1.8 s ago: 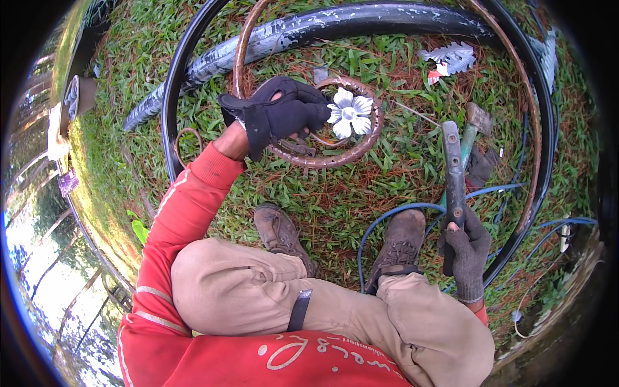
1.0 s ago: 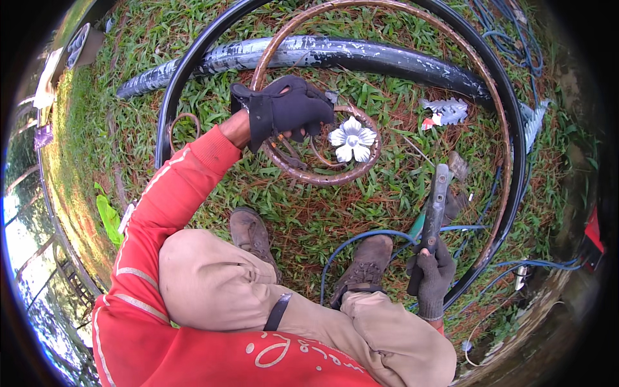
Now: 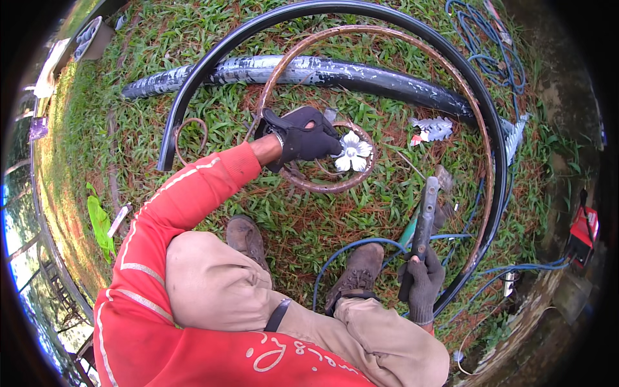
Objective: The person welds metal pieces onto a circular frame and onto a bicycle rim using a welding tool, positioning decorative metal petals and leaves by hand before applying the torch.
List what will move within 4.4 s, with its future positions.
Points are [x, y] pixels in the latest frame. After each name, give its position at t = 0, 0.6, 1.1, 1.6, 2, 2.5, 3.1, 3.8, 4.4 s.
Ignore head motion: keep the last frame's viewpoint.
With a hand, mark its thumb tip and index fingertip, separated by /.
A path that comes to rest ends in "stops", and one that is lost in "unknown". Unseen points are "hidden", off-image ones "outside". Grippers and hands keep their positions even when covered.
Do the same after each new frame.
welding electrode holder: [425, 223] [426, 232] [477, 241] [513, 254] [505, 260] [488, 283] [355, 251] [291, 177] [416, 190]
silver metal leaf: [433, 128] [433, 128] [433, 128] [442, 125] [443, 111] [419, 68] [212, 102] [259, 206] [250, 110]
silver metal leaf: [436, 131] [436, 131] [436, 131] [442, 128] [441, 115] [419, 74] [221, 108] [264, 211] [255, 210]
left hand: [336, 148]/[329, 143] [338, 145]/[331, 146] [392, 108]/[379, 94] [424, 131]/[424, 122] [428, 115]/[426, 106] [398, 83]/[386, 70] [194, 128]/[192, 112] [242, 219]/[248, 205] [236, 120]/[248, 117]
right hand: [414, 256]/[414, 248] [415, 258]/[413, 251] [427, 245]/[424, 237] [441, 248]/[438, 239] [437, 249]/[436, 240] [441, 251]/[441, 240] [374, 229]/[387, 190] [350, 213]/[354, 181] [396, 220]/[425, 204]

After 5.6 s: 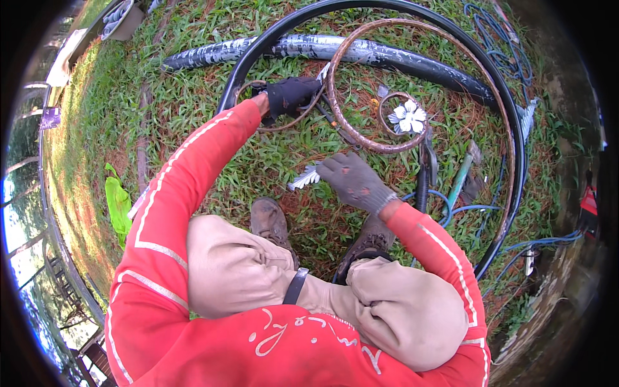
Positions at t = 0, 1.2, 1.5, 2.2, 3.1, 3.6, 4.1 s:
silver metal leaf: [306, 178] [359, 94] [345, 90] [340, 78] stops
left hand: [323, 85]/[320, 97] [333, 78]/[330, 93] [324, 99]/[321, 97] [326, 112]/[331, 92] [324, 86]/[324, 93] stops
right hand: [335, 178]/[326, 169] [364, 69]/[374, 83] [343, 65]/[352, 80] [337, 84]/[341, 90] [336, 87]/[344, 95] stops

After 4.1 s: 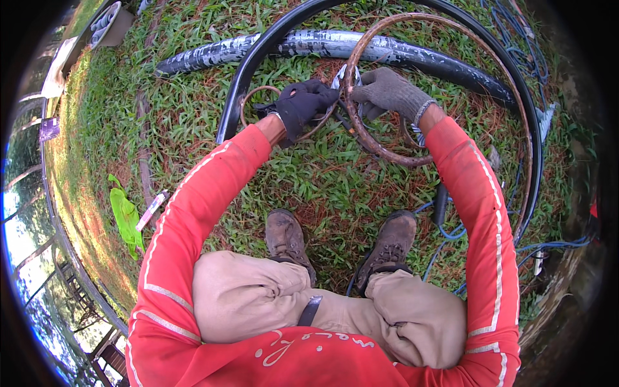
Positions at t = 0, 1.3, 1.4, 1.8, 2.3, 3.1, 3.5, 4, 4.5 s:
silver metal leaf: [338, 79] [333, 99] [330, 109] [340, 82] [339, 81] [339, 81] [338, 81] [346, 72] hidden
silver metal leaf: [357, 83] hidden hidden [359, 97] [356, 84] [357, 85] [355, 84] [358, 80] [356, 76]
left hand: [338, 90]/[332, 100] [323, 70]/[313, 56] [339, 100]/[338, 87] [344, 95]/[343, 96] [348, 100]/[349, 99] [350, 97]/[353, 90] [355, 107]/[343, 105] [370, 104]/[334, 101] [369, 100]/[340, 89]
right hand: [351, 94]/[360, 100] [332, 79]/[353, 92] [330, 80]/[352, 92] [349, 82]/[357, 96] [357, 96]/[359, 99] [357, 95]/[361, 96] [360, 98]/[360, 98] [367, 93]/[366, 93] [363, 87]/[365, 91]

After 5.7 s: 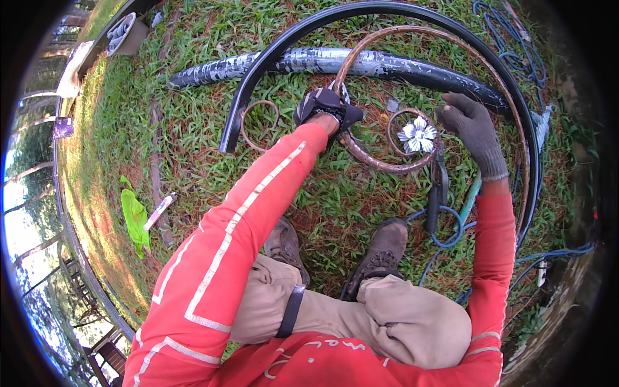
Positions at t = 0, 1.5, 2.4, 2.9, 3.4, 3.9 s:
welding electrode holder: [436, 184] [418, 141] [401, 134] stops
right hand: [445, 107]/[443, 97] [413, 173]/[411, 149] [393, 169]/[394, 150] [400, 171]/[396, 157] stops

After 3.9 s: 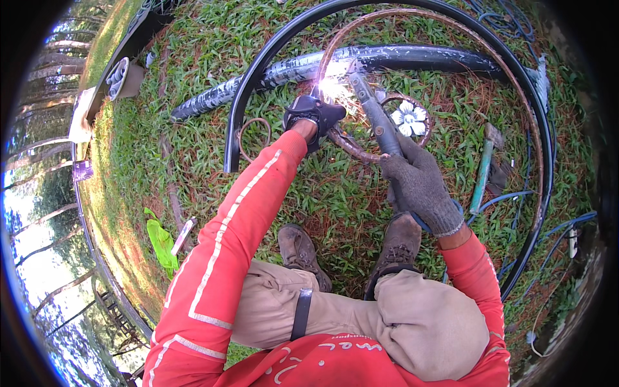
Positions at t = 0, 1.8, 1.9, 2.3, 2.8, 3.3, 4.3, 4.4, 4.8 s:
left hand: [347, 110]/[327, 118] [342, 108]/[322, 115] [341, 108]/[321, 115] [324, 102]/[320, 102] [335, 103]/[329, 106] [344, 109]/[325, 115] stops

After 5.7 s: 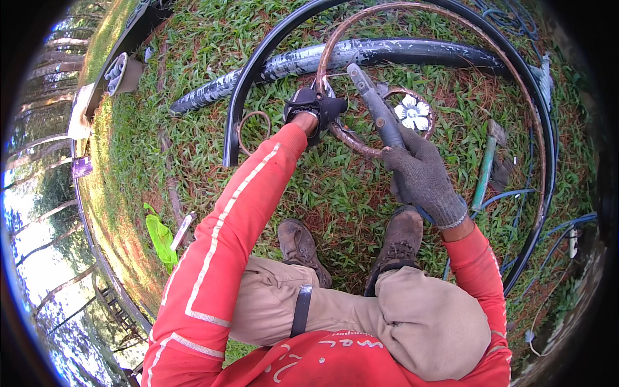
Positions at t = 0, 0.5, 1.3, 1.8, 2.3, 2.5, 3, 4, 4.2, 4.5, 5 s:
welding electrode holder: [380, 114] [381, 115] [386, 108] [423, 114] [439, 147] [443, 149] [461, 141] [373, 84] [370, 82] [372, 83] [360, 92]
silver metal leaf: [314, 85] [315, 85] hidden hidden [319, 84] [320, 86] [323, 94] [324, 95] [322, 96] [333, 96] [327, 97]
silver metal leaf: [329, 89] [330, 89] [329, 92] [330, 88] [332, 91] [336, 99] stops
left hand: [345, 106]/[326, 111] [346, 104]/[325, 110] [344, 105]/[325, 110] [343, 104]/[323, 108] [345, 104]/[323, 106] [342, 96]/[323, 113] [323, 111]/[325, 113] [327, 115]/[326, 117] stops
right hand: [387, 152]/[386, 137] [388, 152]/[385, 132] [394, 147]/[391, 132] [425, 156]/[420, 135] [434, 197]/[445, 168] [438, 197]/[449, 168] [453, 196]/[468, 162] [395, 130]/[401, 87] [391, 127]/[397, 85] [391, 126]/[397, 83] [384, 136]/[389, 93]

